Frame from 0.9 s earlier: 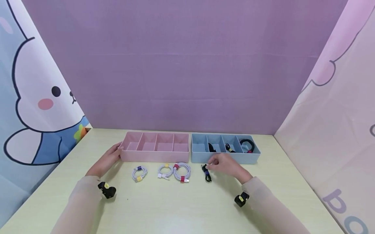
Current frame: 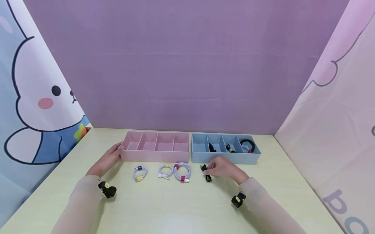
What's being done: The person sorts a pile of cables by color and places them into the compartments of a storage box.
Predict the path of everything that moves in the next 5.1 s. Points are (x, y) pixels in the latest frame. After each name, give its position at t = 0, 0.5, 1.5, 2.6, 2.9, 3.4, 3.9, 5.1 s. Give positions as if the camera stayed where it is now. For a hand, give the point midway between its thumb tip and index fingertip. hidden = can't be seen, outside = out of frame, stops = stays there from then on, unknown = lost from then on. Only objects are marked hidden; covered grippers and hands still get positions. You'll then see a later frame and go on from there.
small black bundled cable: (206, 173) (206, 173) (205, 169) (205, 156) (205, 152) (204, 147) (204, 143) (200, 145)
right hand: (205, 173) (205, 175) (205, 171) (204, 158) (204, 154) (203, 147) (202, 144) (201, 140)

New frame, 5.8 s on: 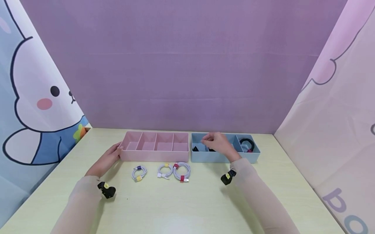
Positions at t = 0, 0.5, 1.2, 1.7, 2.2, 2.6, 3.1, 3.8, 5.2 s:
right hand: (200, 141) (200, 143) (197, 149) (194, 154) (191, 161) (187, 164) (184, 166) (182, 169) (184, 170)

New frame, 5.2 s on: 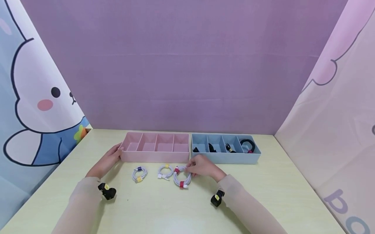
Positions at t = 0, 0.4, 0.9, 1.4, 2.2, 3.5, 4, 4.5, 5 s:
white coiled cable with red ties: (182, 177) (182, 176) (183, 173) (182, 166) (182, 157) (183, 142) stops
right hand: (184, 171) (184, 169) (185, 166) (185, 160) (185, 150) (186, 137) stops

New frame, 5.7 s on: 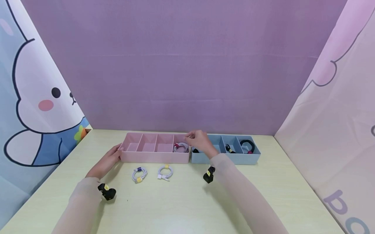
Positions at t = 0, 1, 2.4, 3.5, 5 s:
right hand: (183, 138) (178, 143) (169, 156) (165, 167) (165, 171)

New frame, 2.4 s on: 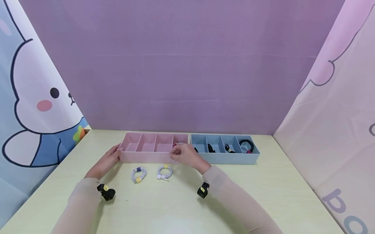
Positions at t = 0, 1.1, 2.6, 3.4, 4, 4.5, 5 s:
white coiled cable with yellow tie: (165, 173) (165, 173) (163, 175) (162, 176) (162, 172) (161, 168) (162, 164)
right hand: (168, 156) (165, 167) (165, 171) (164, 171) (163, 166) (163, 162) (164, 159)

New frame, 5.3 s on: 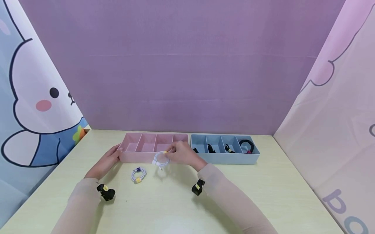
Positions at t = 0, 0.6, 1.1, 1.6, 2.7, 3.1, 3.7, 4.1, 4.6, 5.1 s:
white coiled cable with yellow tie: (161, 160) (160, 152) (161, 149) (162, 144) (162, 143) (163, 143) (164, 149) stops
right hand: (164, 155) (163, 148) (163, 145) (165, 140) (165, 138) (165, 139) (164, 139) (164, 139) (161, 141) (159, 142)

